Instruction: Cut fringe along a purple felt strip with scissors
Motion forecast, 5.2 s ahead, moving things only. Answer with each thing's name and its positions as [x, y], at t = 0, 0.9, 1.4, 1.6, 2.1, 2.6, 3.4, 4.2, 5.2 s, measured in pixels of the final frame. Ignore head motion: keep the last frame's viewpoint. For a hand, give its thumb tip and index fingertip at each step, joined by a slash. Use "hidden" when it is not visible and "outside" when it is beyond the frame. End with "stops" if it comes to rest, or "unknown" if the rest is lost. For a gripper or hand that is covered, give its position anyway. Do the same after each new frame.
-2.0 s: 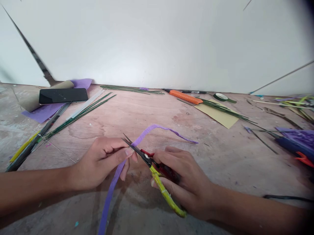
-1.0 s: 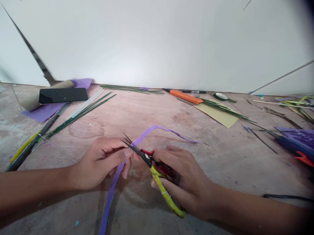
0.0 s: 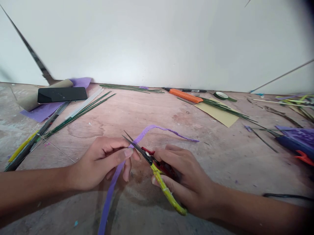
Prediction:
left hand: [133, 149]/[135, 164] [134, 150]/[137, 164] [131, 147]/[134, 161] [132, 147]/[134, 162] [133, 149]/[137, 163] [133, 146]/[137, 161] [132, 146]/[132, 166] [134, 148]/[134, 163] [131, 145]/[127, 168]

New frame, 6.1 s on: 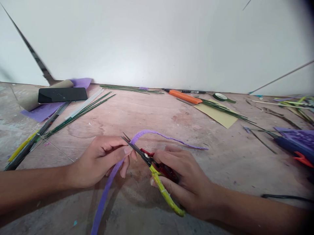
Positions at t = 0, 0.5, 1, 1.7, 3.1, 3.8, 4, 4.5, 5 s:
left hand: [132, 149]/[134, 164] [133, 149]/[135, 164] [132, 146]/[127, 169] [132, 148]/[126, 172] [131, 149]/[131, 169] [133, 149]/[135, 165] [133, 149]/[134, 165] [130, 146]/[126, 168] [132, 148]/[134, 164]

